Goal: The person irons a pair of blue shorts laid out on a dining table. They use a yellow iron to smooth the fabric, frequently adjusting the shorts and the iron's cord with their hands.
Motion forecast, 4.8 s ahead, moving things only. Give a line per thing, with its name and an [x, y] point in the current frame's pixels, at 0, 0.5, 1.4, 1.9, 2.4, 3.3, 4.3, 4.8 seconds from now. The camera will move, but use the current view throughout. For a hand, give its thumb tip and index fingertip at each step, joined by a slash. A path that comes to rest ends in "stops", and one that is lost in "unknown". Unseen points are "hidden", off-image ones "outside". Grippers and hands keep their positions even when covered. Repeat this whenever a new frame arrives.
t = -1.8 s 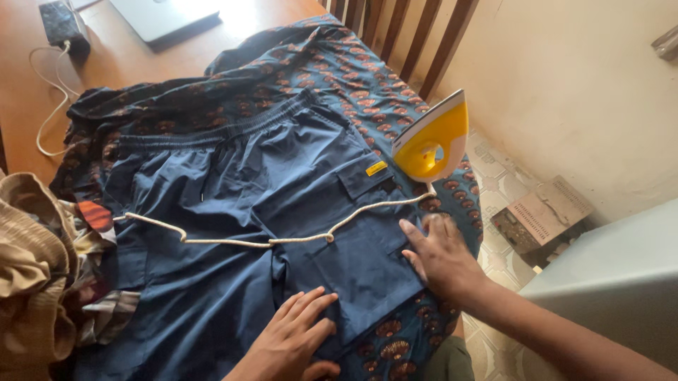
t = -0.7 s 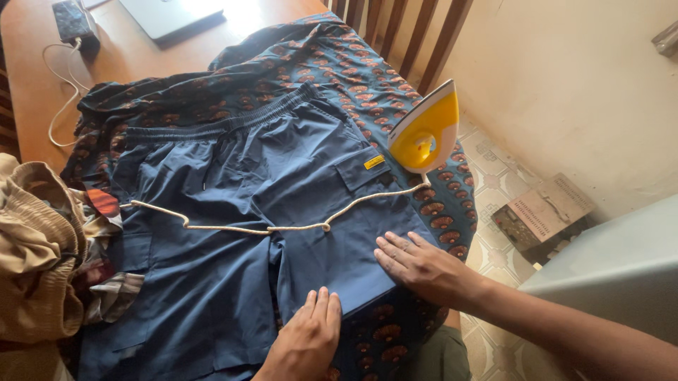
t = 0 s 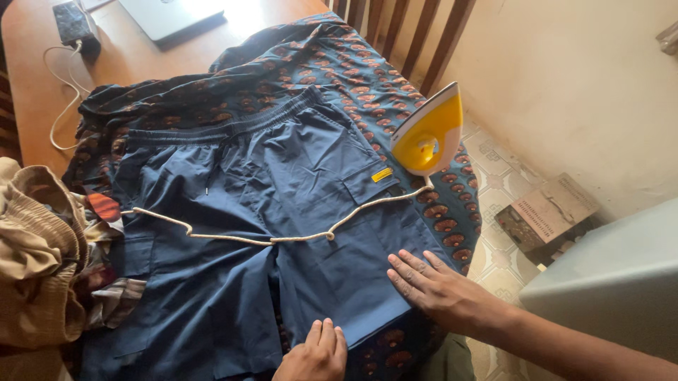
yellow and white iron: [430, 135] [430, 135] [430, 135] [430, 135] [430, 135] [423, 131] [250, 86] [186, 77]
left hand: [332, 344]/[334, 328] [329, 362]/[322, 352] [351, 307]/[347, 269] [299, 271]/[291, 239] [387, 232]/[377, 176] [431, 172]/[423, 150] [283, 142]/[267, 125] [213, 117]/[199, 103]
right hand: [421, 298]/[391, 271] [418, 302]/[378, 273] [348, 254]/[335, 226] [362, 240]/[352, 216] [393, 205]/[395, 166] [426, 149]/[436, 146] [257, 110]/[280, 107] [192, 100]/[213, 93]

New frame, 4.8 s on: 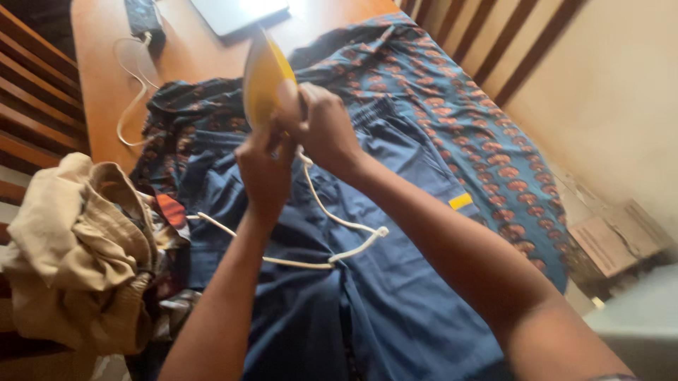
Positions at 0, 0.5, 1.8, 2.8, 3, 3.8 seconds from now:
yellow and white iron: [271, 88] [269, 89] [269, 68] [271, 81] stops
left hand: [294, 132]/[281, 116] [296, 129]/[286, 118] [289, 99]/[281, 87] [381, 232]/[385, 201] [396, 207]/[394, 179] [501, 310]/[515, 305]
right hand: [278, 114]/[297, 107] [275, 109]/[295, 107] [279, 93]/[291, 86] [396, 203]/[407, 167] [400, 171]/[404, 147] [394, 126]/[404, 120]

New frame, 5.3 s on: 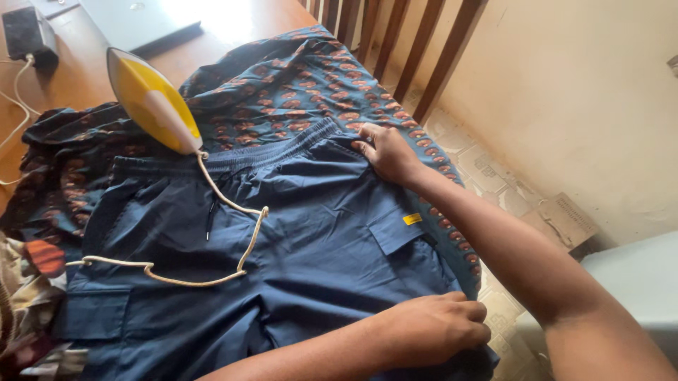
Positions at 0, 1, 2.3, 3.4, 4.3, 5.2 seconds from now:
blue cargo shorts: [265, 270] [299, 236] [324, 236] [323, 255] [324, 257] [331, 246]
left hand: [462, 345]/[471, 346] [497, 305]/[504, 306] [273, 360]/[254, 297] [153, 314]/[124, 300] [183, 354]/[140, 331] [234, 317]/[197, 292]
right hand: [352, 144]/[356, 137] [382, 124]/[386, 121] [325, 275]/[318, 247] [309, 326]/[304, 300] [333, 362]/[354, 319] [300, 307]/[313, 251]

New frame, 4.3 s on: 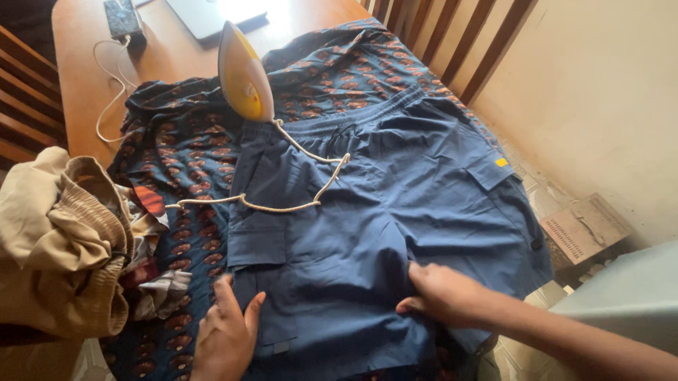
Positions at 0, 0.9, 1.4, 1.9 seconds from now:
left hand: [265, 292]/[227, 271] [309, 263]/[275, 242] [304, 215]/[272, 185] [309, 173]/[298, 141]
right hand: [395, 309]/[412, 274] [364, 261]/[375, 214] [354, 205]/[356, 177] [346, 137]/[332, 127]

